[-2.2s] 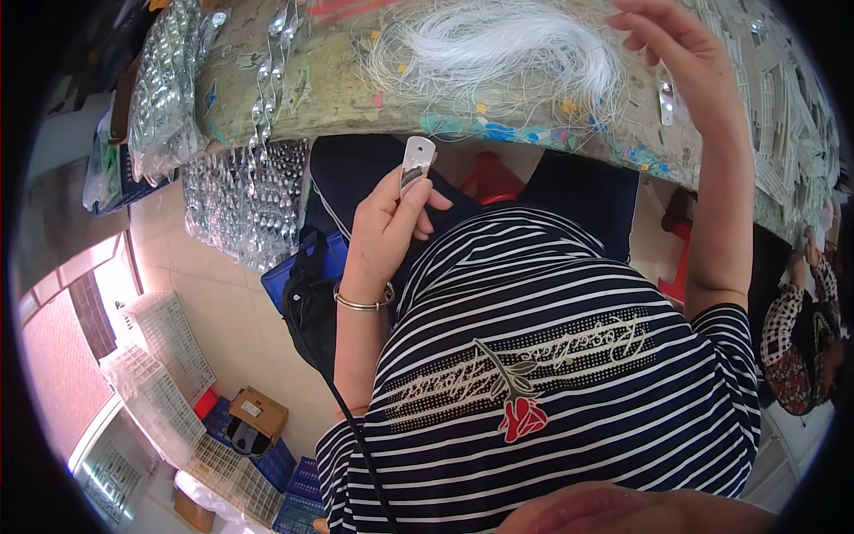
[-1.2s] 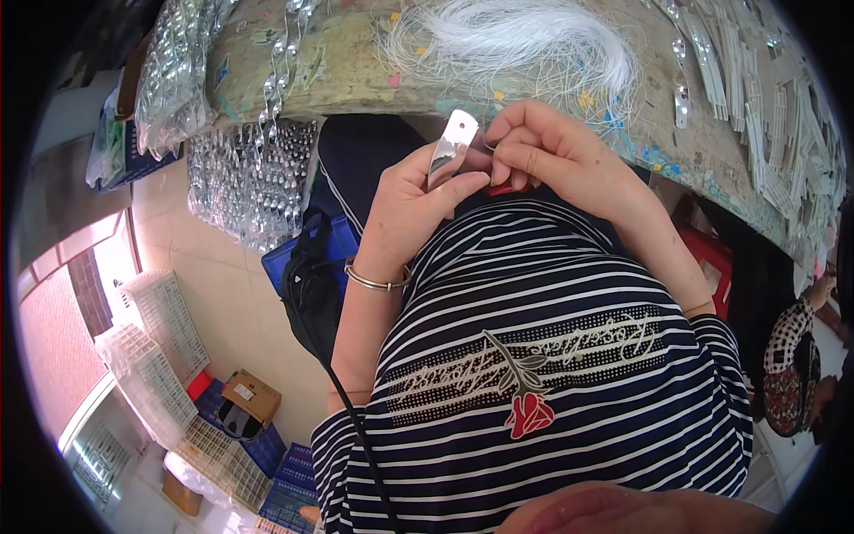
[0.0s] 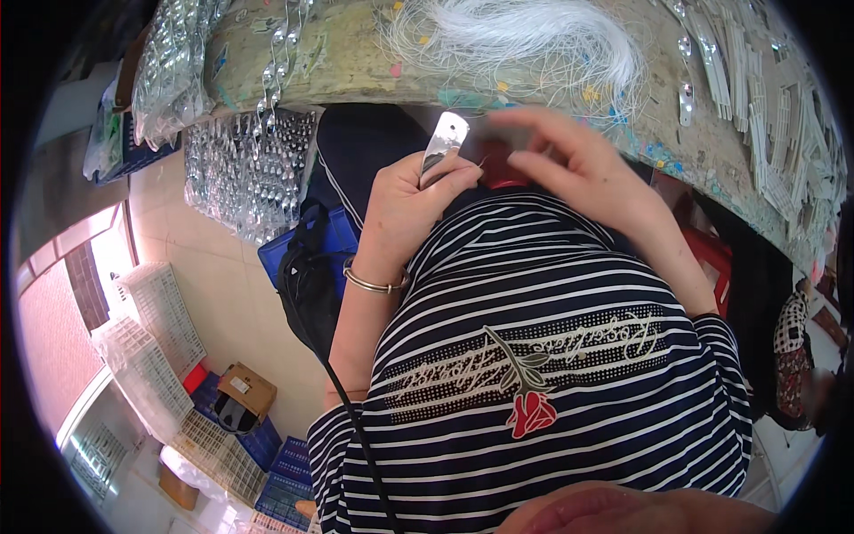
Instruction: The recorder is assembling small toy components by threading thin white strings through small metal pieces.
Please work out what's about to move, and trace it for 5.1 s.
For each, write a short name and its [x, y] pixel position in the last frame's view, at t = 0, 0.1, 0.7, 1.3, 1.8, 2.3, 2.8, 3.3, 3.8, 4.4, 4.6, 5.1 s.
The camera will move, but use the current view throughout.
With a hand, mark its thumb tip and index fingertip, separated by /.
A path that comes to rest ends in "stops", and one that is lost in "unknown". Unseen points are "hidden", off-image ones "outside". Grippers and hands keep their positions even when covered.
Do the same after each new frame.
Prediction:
twisted silver metal strip: [443, 150] [443, 146] [458, 128] [468, 133] [470, 135] [466, 134] [479, 145] [485, 149] [489, 169] [456, 182] [421, 183] [423, 197]
thin white string: [480, 163] [484, 165] [494, 129] [489, 126] [492, 129] [490, 128] [490, 127] [496, 133] [497, 154] [488, 169] [479, 170] [507, 144]
left hand: [471, 173]/[469, 170] [475, 170]/[472, 169] [447, 154]/[461, 129] [465, 162]/[470, 125] [465, 164]/[465, 126] [465, 165]/[465, 129] [473, 174]/[471, 128] [479, 184]/[485, 134] [478, 199]/[492, 158] [461, 164]/[465, 158] [425, 161]/[431, 155] [446, 155]/[451, 148]
right hand: [525, 153]/[504, 123] [500, 175]/[481, 158] [520, 140]/[516, 140] [511, 135]/[509, 140] [512, 136]/[511, 141] [511, 137]/[509, 142] [507, 136]/[505, 141] [508, 142]/[509, 140] [499, 134]/[495, 140] [503, 153]/[494, 154] [536, 166]/[527, 163] [597, 115]/[589, 116]

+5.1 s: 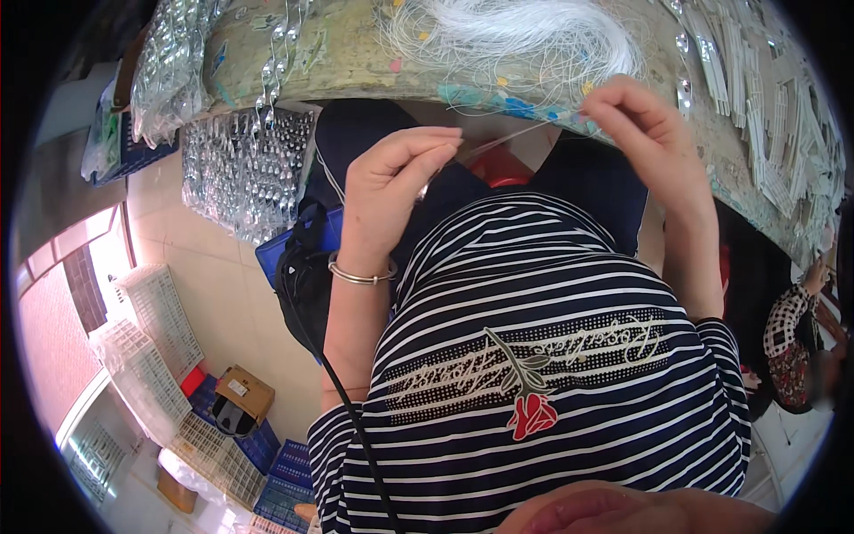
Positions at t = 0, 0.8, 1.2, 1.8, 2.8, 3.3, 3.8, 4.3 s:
twisted silver metal strip: [423, 191] [355, 256] [358, 255] [361, 251] [363, 242] [360, 245] [355, 253] [368, 248]
thin white string: [507, 138] [513, 118] [502, 120] [495, 118] [504, 138] [501, 133] [510, 129] [499, 131]
left hand: [446, 149]/[450, 142] [474, 152]/[483, 145] [497, 133]/[505, 124] [491, 133]/[497, 121] [502, 154]/[508, 144] [500, 152]/[506, 144] [479, 147]/[481, 135] [491, 152]/[492, 139]
right hand: [596, 109]/[588, 110] [564, 93]/[558, 92] [514, 119]/[509, 121] [511, 122]/[509, 123] [518, 132]/[508, 127] [514, 133]/[509, 136] [544, 113]/[547, 109] [527, 125]/[510, 134]

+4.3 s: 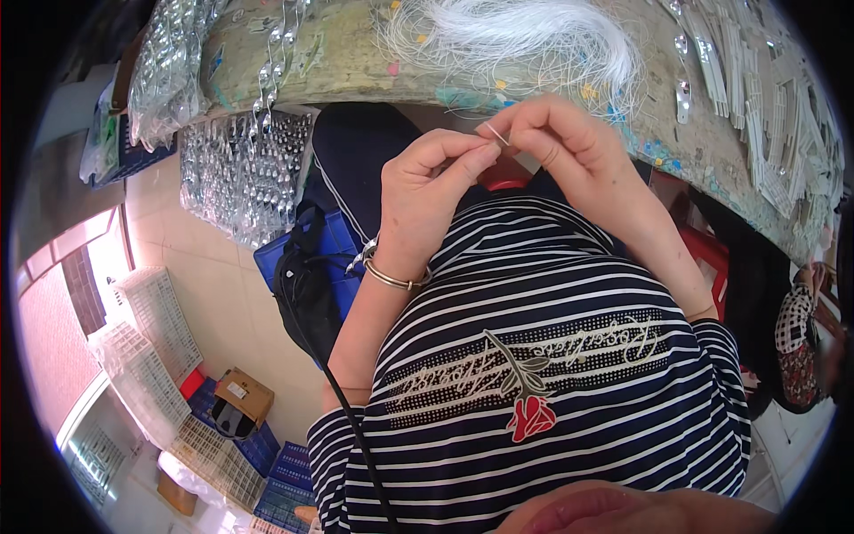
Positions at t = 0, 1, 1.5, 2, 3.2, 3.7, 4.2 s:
thin white string: [498, 135] [493, 134] [494, 144] [483, 137] [486, 139] [505, 140] [526, 140]
left hand: [489, 156]/[491, 143] [488, 147]/[492, 144] [488, 155]/[492, 149] [484, 155]/[483, 150] [489, 151]/[488, 146] [491, 155]/[494, 148] [494, 173]/[500, 168]
right hand: [525, 129]/[509, 138] [520, 131]/[519, 131] [501, 131]/[494, 137] [511, 144]/[503, 136] [502, 143]/[496, 141] [513, 122]/[507, 128] [609, 55]/[605, 65]

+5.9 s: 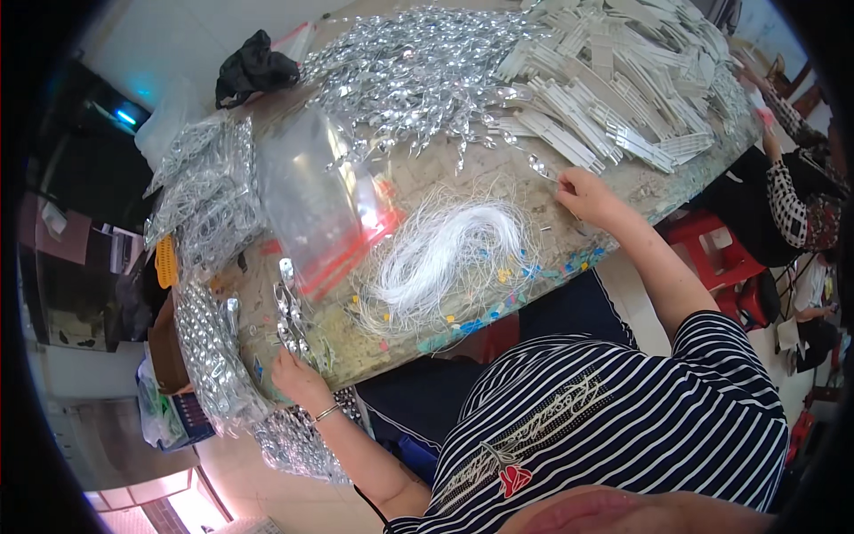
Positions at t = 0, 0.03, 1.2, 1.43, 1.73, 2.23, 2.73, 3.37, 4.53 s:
twisted silver metal strip: [290, 320] [289, 318] [290, 338] stops
twisted silver metal strip: [534, 162] [536, 159] [498, 350] [459, 353] [457, 358] [451, 359] [441, 349] [437, 349] [433, 355]
thin white string: hidden hidden hidden hidden hidden [505, 217] [483, 317] [451, 349] [451, 361]
left hand: [292, 354]/[280, 345] [293, 353]/[281, 344] [484, 365]/[487, 348] [460, 370]/[466, 359] [457, 373]/[462, 363] [455, 375]/[459, 367] [452, 367]/[449, 347] [453, 367]/[432, 341] [447, 371]/[424, 344]
right hand: [559, 195]/[564, 185] [561, 194]/[566, 185] [494, 327]/[491, 319] [501, 256]/[496, 254] [480, 226]/[481, 217] [481, 208]/[483, 203] [494, 276]/[492, 282] [465, 348]/[468, 351] [472, 366]/[483, 371]

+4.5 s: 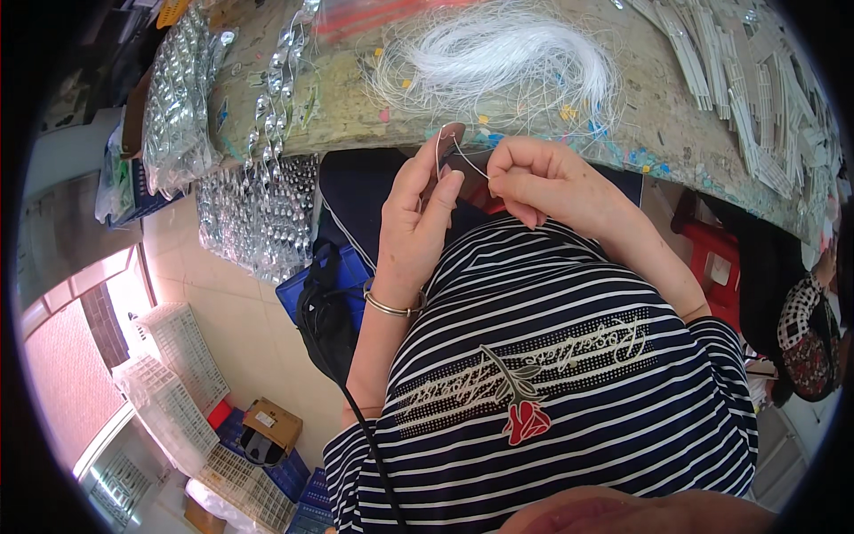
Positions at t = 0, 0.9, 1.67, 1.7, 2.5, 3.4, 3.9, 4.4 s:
twisted silver metal strip: [448, 147] [452, 149] [466, 155] [468, 157] [488, 182] [485, 205] [435, 229] [364, 259]
thin white string: [471, 163] [478, 164] [481, 147] [481, 147] [496, 173] [487, 199] [489, 189] [500, 177]
left hand: [454, 177]/[442, 132] [459, 183]/[449, 137] [471, 193]/[463, 148] [474, 195]/[466, 147] [482, 211]/[495, 167] [484, 197]/[486, 182] [433, 221]/[437, 214] [477, 188]/[484, 177]
right hand: [494, 183]/[503, 198] [502, 180]/[507, 195] [505, 160]/[506, 176] [504, 158]/[505, 174] [503, 161]/[493, 162] [484, 174]/[475, 180] [550, 162]/[547, 157] [528, 172]/[525, 167]

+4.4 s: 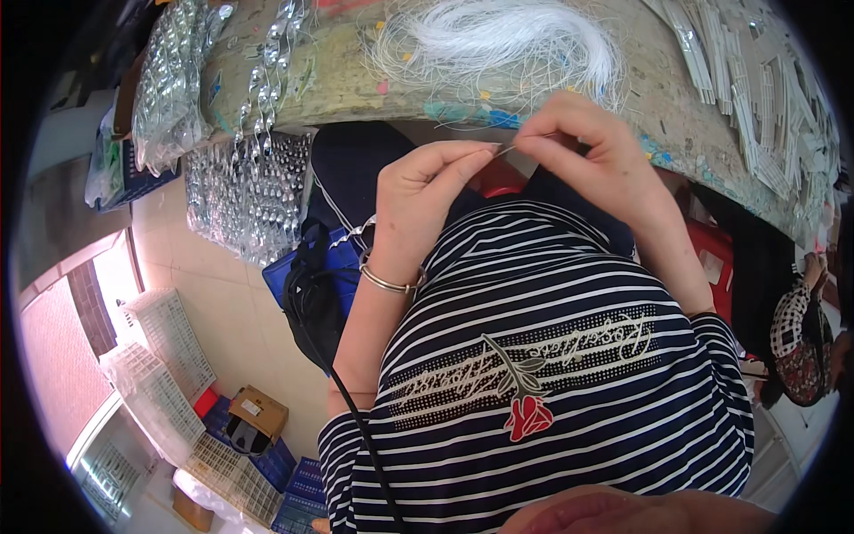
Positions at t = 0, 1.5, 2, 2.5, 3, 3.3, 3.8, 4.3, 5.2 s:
thin white string: [503, 151] [514, 131] [516, 135] [505, 141] [506, 148] [509, 143] [504, 138] [504, 152] [517, 155]
left hand: [479, 162]/[486, 151] [493, 155]/[499, 150] [497, 160]/[505, 155] [495, 161]/[501, 154] [498, 167]/[500, 157] [497, 159]/[504, 146] [490, 154]/[496, 146] unknown
right hand: [533, 146]/[530, 142] [545, 124]/[541, 118] [540, 115]/[533, 116] [523, 136]/[518, 134] [518, 136]/[514, 134] [521, 133]/[516, 133] [530, 133]/[517, 133] [519, 150]/[513, 149] [558, 141]/[561, 149]

